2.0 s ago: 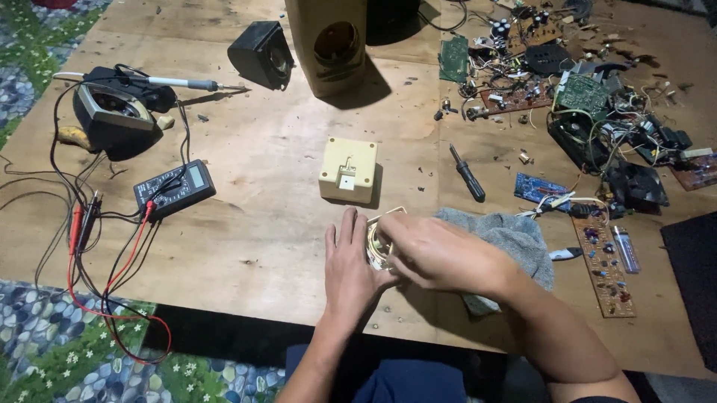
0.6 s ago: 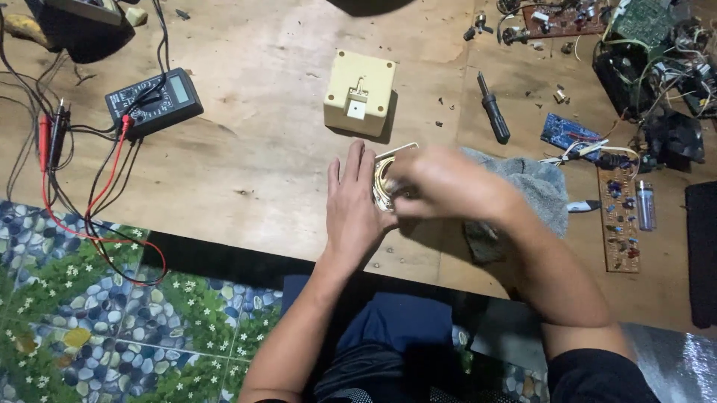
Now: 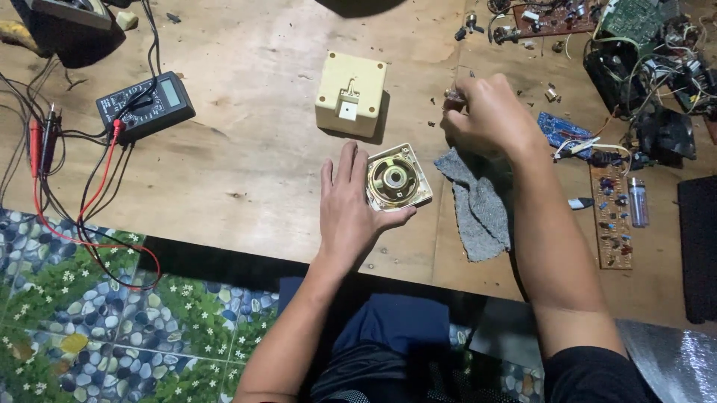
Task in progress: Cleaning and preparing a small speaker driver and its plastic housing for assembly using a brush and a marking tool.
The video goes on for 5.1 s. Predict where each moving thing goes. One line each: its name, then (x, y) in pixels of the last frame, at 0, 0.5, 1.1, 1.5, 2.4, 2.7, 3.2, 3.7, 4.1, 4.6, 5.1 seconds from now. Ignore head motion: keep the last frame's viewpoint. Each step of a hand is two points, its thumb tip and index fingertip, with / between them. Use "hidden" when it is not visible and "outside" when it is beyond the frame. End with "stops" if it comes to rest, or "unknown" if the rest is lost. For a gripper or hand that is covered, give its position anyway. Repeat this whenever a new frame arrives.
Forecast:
small round speaker driver: (394, 179) (394, 179) (391, 180) (391, 179) (357, 153) (368, 172) (378, 192) stops
cream square frame with round hole: (397, 178) (396, 180) (386, 182) (381, 179) (313, 181) (258, 148) stops
clear-handled tester screwdriver: (454, 96) (432, 117) (391, 156) (392, 152) (410, 120) (397, 133) (385, 154) (412, 144) (418, 143) stops
gray cloth: (479, 204) (479, 204) (479, 204) (479, 204) (479, 204) (479, 204) (479, 204) (479, 204) (464, 208) (363, 212) (485, 190)
bundled white cable: (583, 148) (583, 148) (583, 148) (583, 148) (583, 148) (583, 148) (583, 148) (583, 148) (583, 148) (483, 162) (574, 121)
left hand: (413, 215)/(368, 157) (413, 215)/(366, 158) (406, 217)/(363, 160) (403, 214)/(359, 155) (335, 208)/(270, 164) (277, 196)/(213, 164) (371, 232)/(311, 158) (369, 227)/(337, 176) (368, 225)/(339, 179) (374, 239)/(349, 182) (376, 233)/(352, 176)
right hand: (448, 117)/(461, 117) (426, 141)/(433, 130) (399, 201)/(395, 154) (400, 198)/(398, 155) (383, 143)/(374, 135) (382, 157)/(376, 157) (387, 169)/(377, 152) (441, 157)/(439, 130) (501, 185)/(495, 165) (396, 200)/(391, 184) (538, 154)/(529, 131)

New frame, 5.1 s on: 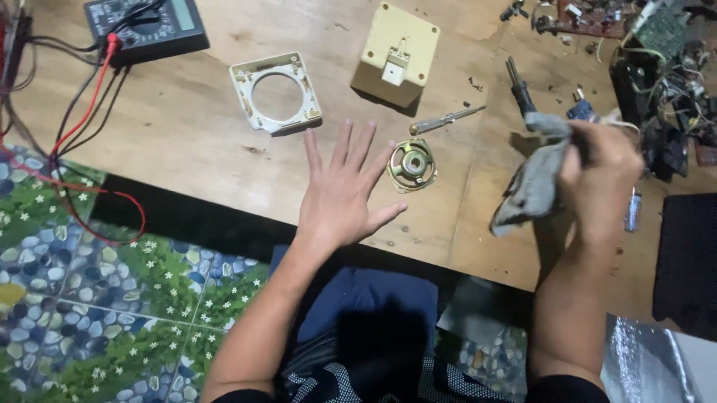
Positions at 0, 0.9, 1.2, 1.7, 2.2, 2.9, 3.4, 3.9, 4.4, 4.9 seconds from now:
gray cloth: (536, 174) (562, 223) (602, 226) outside (653, 157) stops
small flat paintbrush: (565, 204) (565, 204) (565, 204) (565, 204) (546, 214) (471, 151) (473, 140) (493, 121) (468, 137) (496, 116)
bundled white cable: (616, 121) (614, 142) stops
left hand: (405, 204)/(389, 140) (419, 201)/(405, 136) (420, 201)/(408, 135) (419, 198)/(407, 133) (412, 195)/(399, 135) (406, 191)/(394, 140) (402, 189)/(390, 142) (402, 187)/(391, 141) (410, 182)/(400, 133) (414, 181)/(403, 131)
right hand: (576, 147)/(575, 123) (562, 245)/(602, 212) (650, 246)/(683, 236) outside (568, 217)/(572, 205) (491, 155)/(500, 140) (484, 126)/(483, 130) (508, 103)/(492, 121) (484, 122)/(481, 149) (525, 99)/(507, 125)

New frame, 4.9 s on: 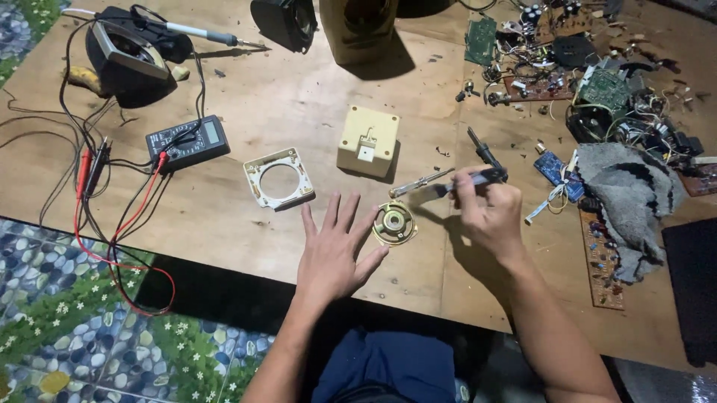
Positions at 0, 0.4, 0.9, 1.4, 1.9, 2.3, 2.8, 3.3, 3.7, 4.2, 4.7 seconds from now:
small flat paintbrush: (450, 187) (442, 196) (443, 193) (436, 199) (440, 194) (447, 191) (441, 202) (453, 191) (444, 196) (452, 192) (438, 199)
right hand: (457, 172)/(452, 193) (452, 175)/(443, 194) (447, 175)/(444, 199) (434, 182)/(438, 203) (445, 180)/(439, 193) (442, 176)/(444, 196) (442, 188)/(438, 210) (452, 177)/(453, 193) (451, 180)/(440, 198) (451, 174)/(452, 201) (436, 187)/(439, 203)

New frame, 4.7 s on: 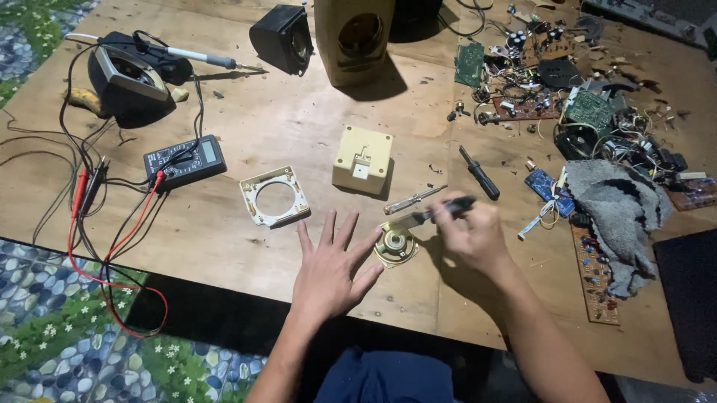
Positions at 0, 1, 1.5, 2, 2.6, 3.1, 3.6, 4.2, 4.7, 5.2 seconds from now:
small flat paintbrush: (430, 215) (440, 234) (432, 230) (433, 227) (432, 229) (428, 240) (428, 240) (429, 241) (423, 238) (428, 232)
left hand: (380, 267)/(379, 232) (379, 265)/(376, 233) (390, 284)/(373, 227) (414, 265)/(387, 223) (413, 265)/(384, 220) (409, 270)/(382, 221) (410, 269)/(383, 221) stops
right hand: (428, 204)/(432, 220) (436, 212)/(435, 231) (428, 213)/(427, 225) (432, 209)/(430, 230) (434, 217)/(430, 231) (429, 225)/(429, 237) (425, 227)/(432, 245) (429, 228)/(429, 245) (424, 230)/(424, 243) (428, 225)/(423, 235)

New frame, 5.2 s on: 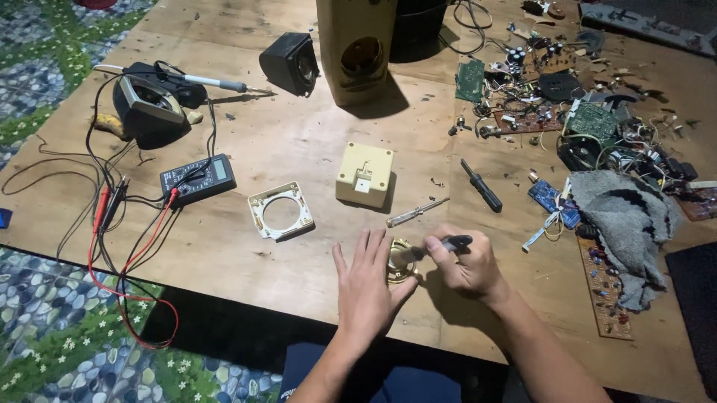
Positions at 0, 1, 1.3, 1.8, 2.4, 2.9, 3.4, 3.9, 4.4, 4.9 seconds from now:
small flat paintbrush: (431, 249) (429, 251) (429, 252) (433, 249) (433, 251) (433, 256) (430, 249) (436, 245) (441, 244) (423, 234)
left hand: (415, 281)/(387, 237) (417, 281)/(389, 237) (417, 282)/(387, 239) (417, 283)/(387, 236) (418, 281)/(387, 236) (418, 286)/(388, 239) (421, 281)/(388, 236) (422, 281)/(386, 239) (427, 286)/(381, 235) (400, 266)/(376, 237)
right hand: (430, 242)/(427, 252) (428, 241)/(430, 254) (430, 243)/(431, 257) (433, 240)/(429, 254) (432, 241)/(431, 256) (433, 245)/(436, 261) (431, 240)/(430, 250) (436, 235)/(430, 242) (438, 232)/(434, 245) (424, 246)/(414, 227)

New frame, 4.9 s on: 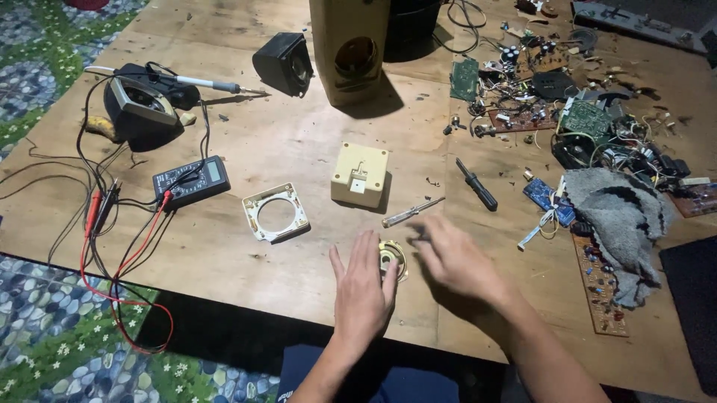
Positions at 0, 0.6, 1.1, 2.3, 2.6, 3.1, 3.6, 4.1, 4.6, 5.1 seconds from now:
small round speaker driver: (388, 262) (382, 260) (386, 270) (376, 264) (375, 266) (371, 264) (387, 246) (392, 269) stops
small flat paintbrush: (419, 232) (404, 254) (404, 264) (394, 263) (396, 266) (394, 273) (441, 260) (440, 235) (426, 250) (426, 253)
left hand: (396, 264)/(373, 235) (398, 267)/(369, 235) (407, 276)/(367, 228) (385, 267)/(359, 227) (379, 268)/(357, 227) (385, 267)/(356, 222) (390, 277)/(353, 223) (419, 296)/(375, 237) (425, 319)/(379, 248) (417, 291)/(371, 245)
right hand: (421, 244)/(411, 225) (403, 278)/(395, 244) (391, 286)/(395, 268) (386, 277)/(379, 252) (386, 278)/(388, 260) (387, 291)/(381, 265) (404, 274)/(388, 253) (437, 234)/(417, 229) (411, 247)/(407, 251) (414, 241)/(413, 250)

